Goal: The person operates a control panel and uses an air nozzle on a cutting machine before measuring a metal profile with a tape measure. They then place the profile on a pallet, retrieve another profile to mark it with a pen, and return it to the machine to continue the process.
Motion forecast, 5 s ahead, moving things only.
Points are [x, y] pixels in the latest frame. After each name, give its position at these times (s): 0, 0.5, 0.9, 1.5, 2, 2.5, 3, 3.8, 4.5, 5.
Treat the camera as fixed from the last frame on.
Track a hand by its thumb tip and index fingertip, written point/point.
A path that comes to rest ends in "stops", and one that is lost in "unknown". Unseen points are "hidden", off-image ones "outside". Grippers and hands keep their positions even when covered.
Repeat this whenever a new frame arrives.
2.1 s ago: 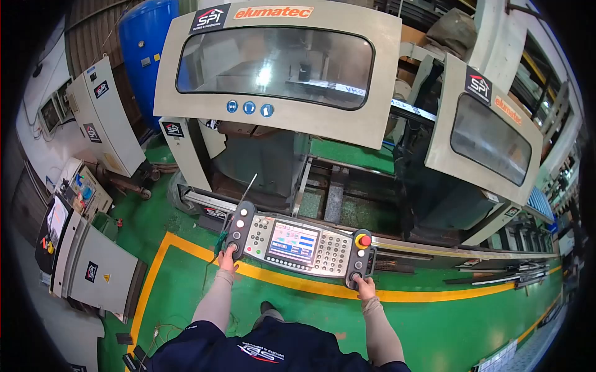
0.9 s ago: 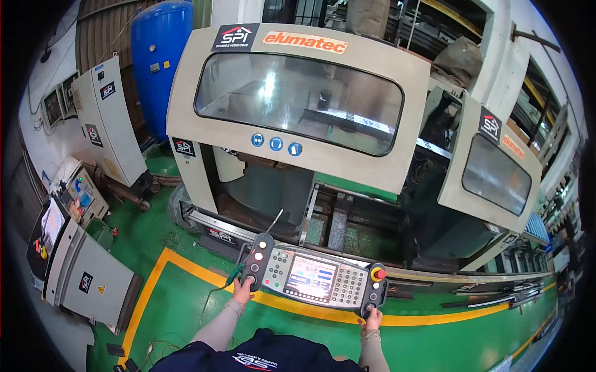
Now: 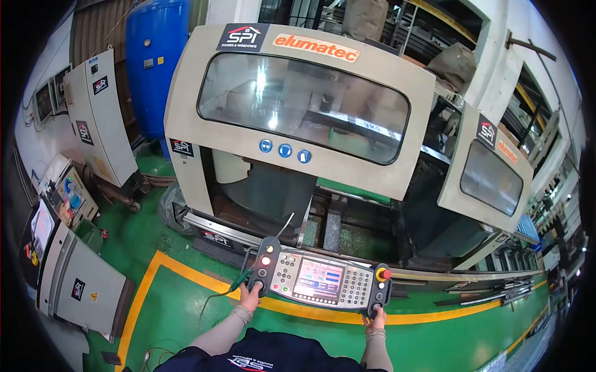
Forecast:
left hand: [260, 284]/[245, 280] [260, 284]/[248, 279] [256, 281]/[247, 278] [259, 282]/[247, 278] [261, 289]/[252, 275] [269, 288]/[263, 280] [259, 284]/[252, 278] stops

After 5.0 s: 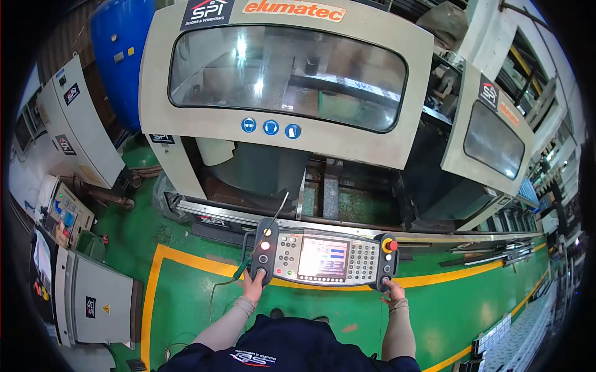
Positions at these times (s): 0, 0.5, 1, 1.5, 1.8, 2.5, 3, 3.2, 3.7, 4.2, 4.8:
left hand: [263, 272]/[251, 265] [264, 272]/[249, 265] [263, 272]/[250, 265] [264, 271]/[249, 264] [262, 272]/[252, 265] [262, 271]/[254, 265] [262, 272]/[252, 266] [261, 272]/[251, 265] [263, 272]/[250, 264] [263, 272]/[250, 267] [246, 277]/[238, 265]
right hand: [385, 281]/[387, 282] [385, 281]/[388, 281] [385, 281]/[387, 282] [386, 282]/[388, 282] [385, 281]/[387, 281] [385, 281]/[388, 281] [385, 281]/[388, 281] [385, 281]/[388, 281] [386, 281]/[388, 280] [386, 281]/[388, 281] [335, 337]/[341, 334]

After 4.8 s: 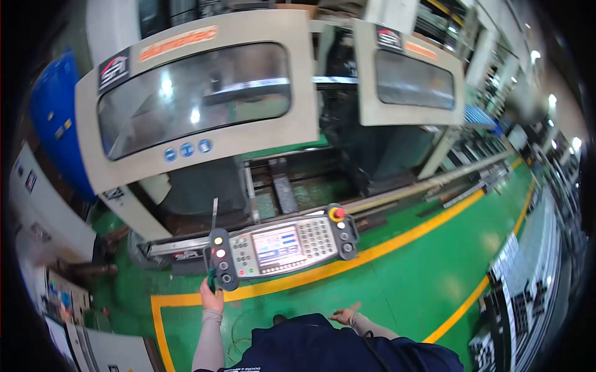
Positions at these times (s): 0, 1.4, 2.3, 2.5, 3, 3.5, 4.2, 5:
green air nozzle gun with hose: [211, 279] [242, 172] [174, 122] [176, 121] [216, 111] [243, 213] [280, 141] [403, 118]
left hand: [217, 288]/[206, 279] [258, 324]/[255, 324] [163, 304]/[166, 305] [164, 304]/[166, 305] [167, 303]/[169, 307] [206, 321]/[206, 326] [266, 309]/[263, 312] [338, 241]/[339, 247]
right hand: [327, 318]/[334, 314] [238, 193]/[246, 163] [169, 130]/[178, 124] [172, 127]/[181, 122] [207, 109]/[223, 104] [244, 232]/[246, 206] [285, 150]/[287, 137] [405, 122]/[407, 118]

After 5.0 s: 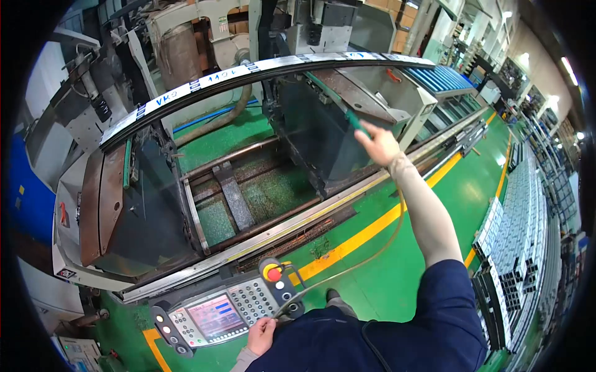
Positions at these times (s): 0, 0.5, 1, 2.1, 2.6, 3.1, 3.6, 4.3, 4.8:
green air nozzle gun with hose: [355, 123] [432, 189] [406, 169] [464, 115] [457, 190] [417, 136] [200, 190] [96, 190] [117, 335]
left hand: [273, 321]/[277, 323] [341, 304]/[340, 306] [350, 303]/[347, 305] [399, 241]/[395, 241] [376, 284]/[368, 290] [368, 327]/[362, 330] outside outside outside/[156, 367]
right hand: [358, 135]/[362, 122] [436, 199]/[436, 185] [412, 181]/[408, 162] [464, 119]/[466, 119] [459, 197]/[458, 186] [423, 144]/[419, 136] [205, 208]/[210, 179] [99, 201]/[104, 181] [129, 347]/[115, 326]

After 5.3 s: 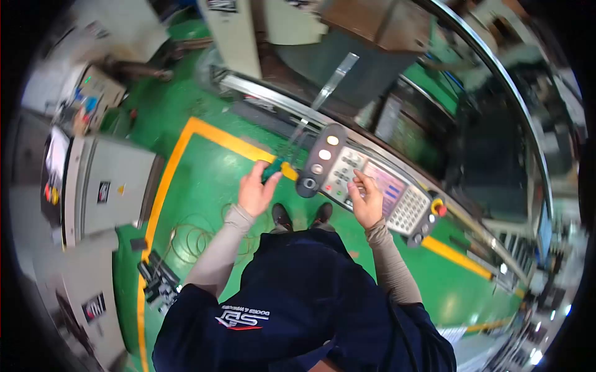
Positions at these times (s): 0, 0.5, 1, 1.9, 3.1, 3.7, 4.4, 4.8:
green air nozzle gun with hose: [272, 169] [296, 169] hidden hidden hidden hidden hidden hidden
yellow tape measure: [435, 220] [435, 220] [420, 211] [481, 234] [476, 231] [507, 215] [546, 189] [548, 180]
metal profile with white film marked VK2 1126: [503, 79] [503, 79] [503, 79] [503, 79] [508, 105] [499, 107] [493, 104] [493, 104]
left hand: [277, 176]/[269, 168] [299, 173]/[290, 167] [298, 241]/[296, 246] [502, 162]/[495, 156] [526, 116]/[523, 110] [522, 123]/[516, 120] [552, 170]/[549, 168] [489, 46]/[481, 36]
right hand: [350, 185]/[355, 172] [442, 230]/[439, 230] [429, 190]/[418, 195] [489, 233]/[483, 224] [478, 227]/[476, 225] [481, 224]/[480, 221] [543, 193]/[549, 179] [547, 184]/[548, 176]

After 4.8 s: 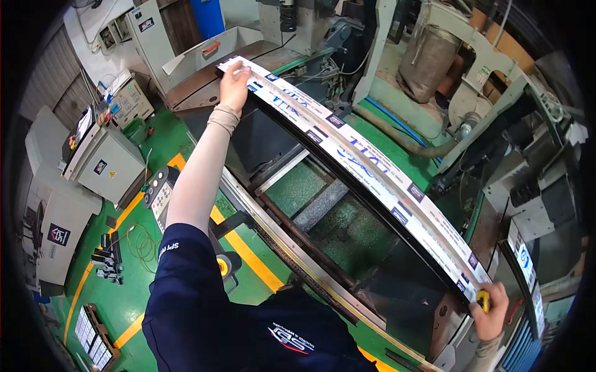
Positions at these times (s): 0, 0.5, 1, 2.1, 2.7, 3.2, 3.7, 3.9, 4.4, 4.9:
yellow tape measure: [483, 300] [428, 233] [438, 241] [504, 341] [502, 338] [503, 338] [503, 335] [502, 335] [503, 336] [514, 324]
left hand: [248, 69]/[246, 65] [250, 73]/[238, 70] [253, 82]/[245, 76] [363, 129]/[348, 119] [364, 135]/[356, 125] [349, 132]/[345, 121] [389, 143]/[367, 131] [392, 139]/[371, 128] [401, 142]/[376, 128] [383, 137]/[373, 125]
right hand: [475, 308]/[484, 291] [417, 241]/[425, 221] [426, 247]/[436, 225] [499, 346]/[505, 332] [497, 344]/[502, 331] [498, 346]/[504, 333] [498, 341]/[503, 328] [498, 341]/[503, 328] [500, 341]/[505, 329] [510, 329]/[516, 319]

